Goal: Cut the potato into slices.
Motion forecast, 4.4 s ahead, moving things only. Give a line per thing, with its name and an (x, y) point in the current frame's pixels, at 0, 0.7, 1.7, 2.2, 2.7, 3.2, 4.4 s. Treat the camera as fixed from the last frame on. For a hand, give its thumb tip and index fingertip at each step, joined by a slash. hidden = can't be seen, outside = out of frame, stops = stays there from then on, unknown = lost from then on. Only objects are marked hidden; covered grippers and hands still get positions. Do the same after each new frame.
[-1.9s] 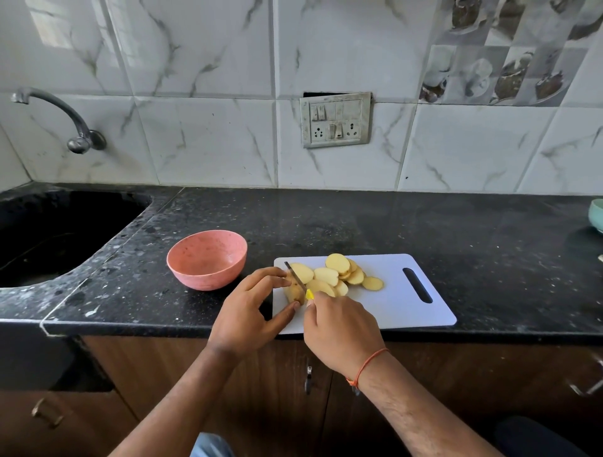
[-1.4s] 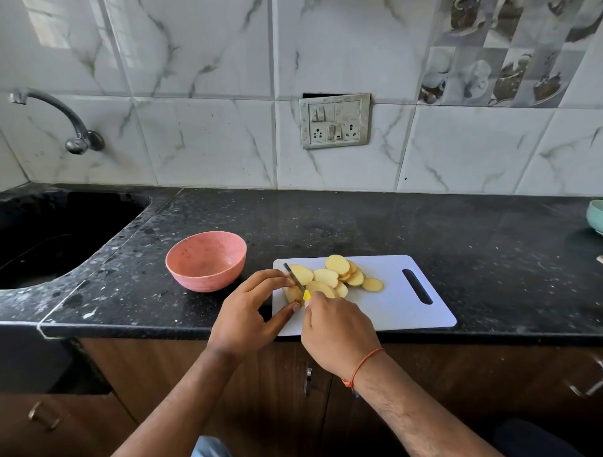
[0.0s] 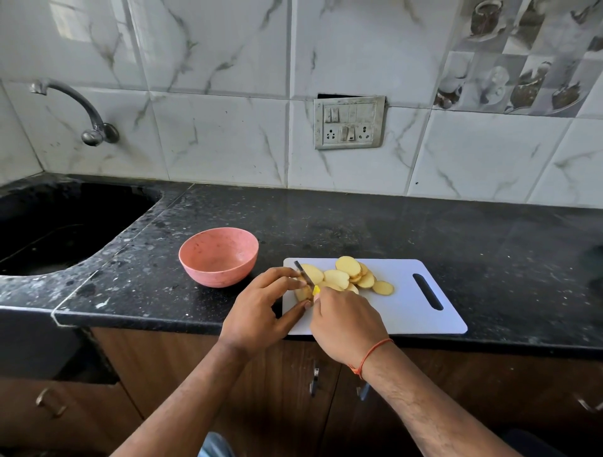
yellow-handled knife: (314, 287) (314, 287) (318, 294) (321, 300) (319, 300) (317, 299) (312, 292)
right hand: (315, 295)/(319, 308) (315, 296)/(318, 306) (323, 308)/(326, 322) (327, 318)/(331, 333) (327, 322)/(332, 336) (322, 324)/(326, 332) (319, 314)/(321, 327)

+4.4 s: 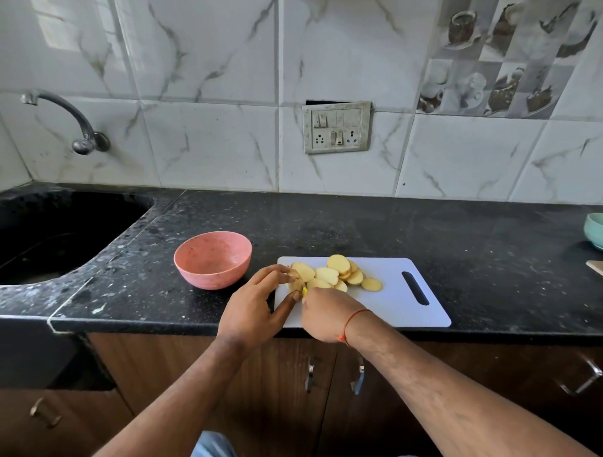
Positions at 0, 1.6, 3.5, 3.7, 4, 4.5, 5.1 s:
yellow-handled knife: (304, 290) (307, 300) (304, 304) (308, 318) (327, 320) (332, 299) (333, 307)
left hand: (296, 294)/(293, 279) (296, 292)/(293, 277) (292, 289)/(289, 271) (290, 288)/(288, 270) (292, 292)/(284, 274) (299, 300)/(281, 263) (300, 299)/(281, 263)
right hand: (312, 312)/(314, 323) (313, 318)/(315, 324) (318, 344)/(327, 347) (315, 346)/(318, 351) (340, 343)/(341, 354) (343, 310)/(351, 325) (341, 312)/(348, 321)

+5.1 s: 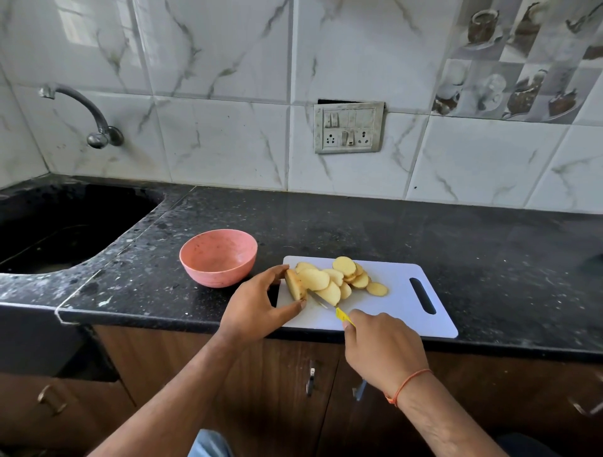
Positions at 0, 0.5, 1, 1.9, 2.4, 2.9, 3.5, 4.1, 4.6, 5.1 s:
yellow-handled knife: (337, 311) (346, 310) (325, 298) (315, 297) (316, 300) (313, 300) (312, 303) (312, 301) (314, 304) (311, 300)
right hand: (345, 316)/(351, 326) (353, 315)/(361, 331) (333, 310)/(338, 323) (314, 308)/(317, 306) (315, 309)/(318, 301) (312, 313)/(315, 304) (313, 315)/(316, 319) (312, 315)/(315, 320) (316, 318)/(322, 328) (310, 313)/(313, 319)

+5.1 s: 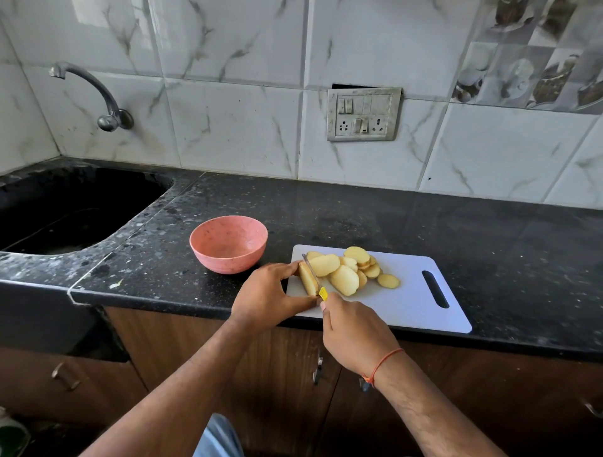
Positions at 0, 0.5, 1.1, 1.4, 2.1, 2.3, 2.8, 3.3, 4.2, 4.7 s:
left hand: (321, 297)/(304, 260) (319, 298)/(302, 261) (319, 299)/(303, 262) (318, 302)/(300, 256) (319, 303)/(316, 257) (313, 299)/(316, 256) (307, 299)/(316, 257) stops
right hand: (320, 303)/(323, 309) (323, 304)/(328, 313) (325, 306)/(329, 316) (331, 311)/(335, 318) (330, 312)/(335, 315) (319, 304)/(324, 310) (321, 305)/(325, 310) (324, 311)/(324, 308) (323, 309)/(325, 315) (325, 309)/(329, 319)

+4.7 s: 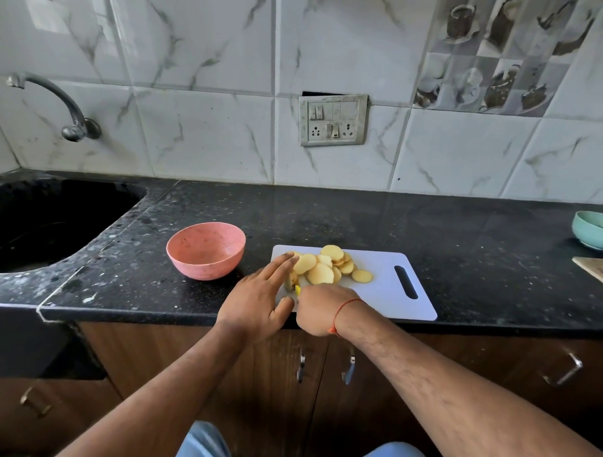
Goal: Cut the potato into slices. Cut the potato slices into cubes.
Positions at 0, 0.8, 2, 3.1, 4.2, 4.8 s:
yellow-handled knife: (297, 287) (298, 290) (389, 240) (376, 252) (389, 241) (400, 238)
potato piece: (291, 280) (292, 279) (287, 275) (285, 277) (285, 293) (285, 293)
oval potato slice: hidden hidden hidden hidden (272, 267) (308, 258)
left hand: (289, 296)/(297, 254) (288, 295)/(296, 254) (299, 283)/(292, 244) (296, 292)/(281, 245) (277, 274)/(260, 242) (323, 273)/(310, 228)
right hand: (304, 307)/(309, 316) (308, 312)/(311, 320) (392, 254)/(384, 271) (387, 262)/(391, 266) (395, 256)/(386, 266) (402, 250)/(391, 262)

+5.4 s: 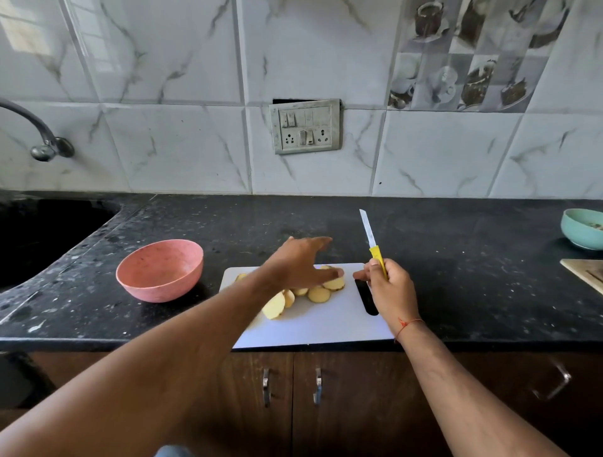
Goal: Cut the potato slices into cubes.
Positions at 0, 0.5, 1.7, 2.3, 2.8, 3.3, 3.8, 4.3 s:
yellow-handled knife: (374, 247) (374, 247) (374, 247) (372, 247) (321, 257) (259, 309) (256, 311) (252, 315)
oval potato slice: (248, 286) (254, 286) (295, 266) stops
left hand: (340, 271)/(330, 236) (258, 301)/(252, 267) (267, 291)/(267, 256) (244, 332)/(242, 288) (241, 325)/(236, 287) (242, 325)/(232, 281) stops
right hand: (373, 258)/(364, 269) (373, 258)/(364, 269) (372, 257)/(364, 268) (372, 258)/(363, 269) (330, 268)/(325, 271) (262, 316)/(262, 297) (263, 316)/(257, 289) (256, 323)/(254, 304)

